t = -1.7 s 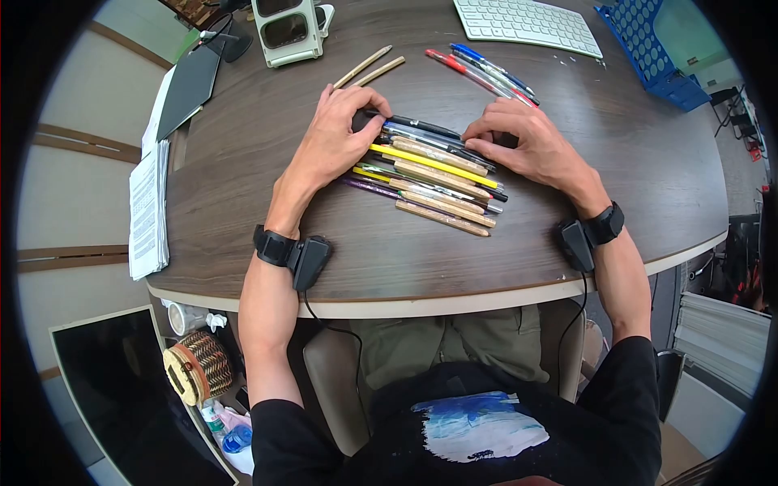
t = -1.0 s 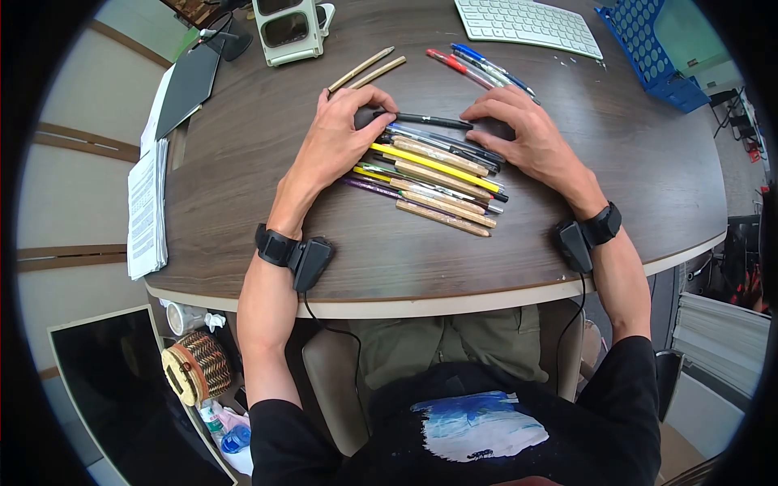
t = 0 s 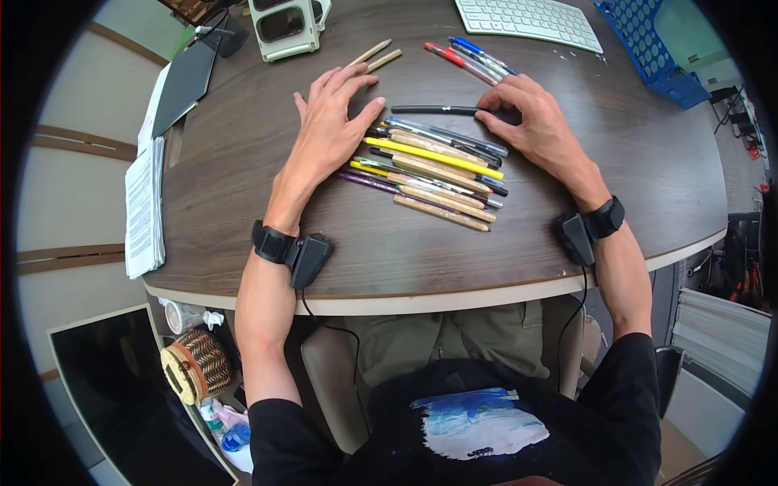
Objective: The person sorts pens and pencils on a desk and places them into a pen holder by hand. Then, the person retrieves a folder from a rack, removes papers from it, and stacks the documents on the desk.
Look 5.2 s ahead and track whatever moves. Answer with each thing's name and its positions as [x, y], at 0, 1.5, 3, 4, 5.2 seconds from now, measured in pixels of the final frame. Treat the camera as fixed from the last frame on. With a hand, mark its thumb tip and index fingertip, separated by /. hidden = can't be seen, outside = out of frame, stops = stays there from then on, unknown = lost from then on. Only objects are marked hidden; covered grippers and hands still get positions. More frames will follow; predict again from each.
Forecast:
black pen: [436, 109] [461, 73] stops
left hand: [382, 106]/[376, 84] [375, 112]/[390, 117] stops
right hand: [484, 119]/[487, 109] [472, 141]/[477, 130] stops

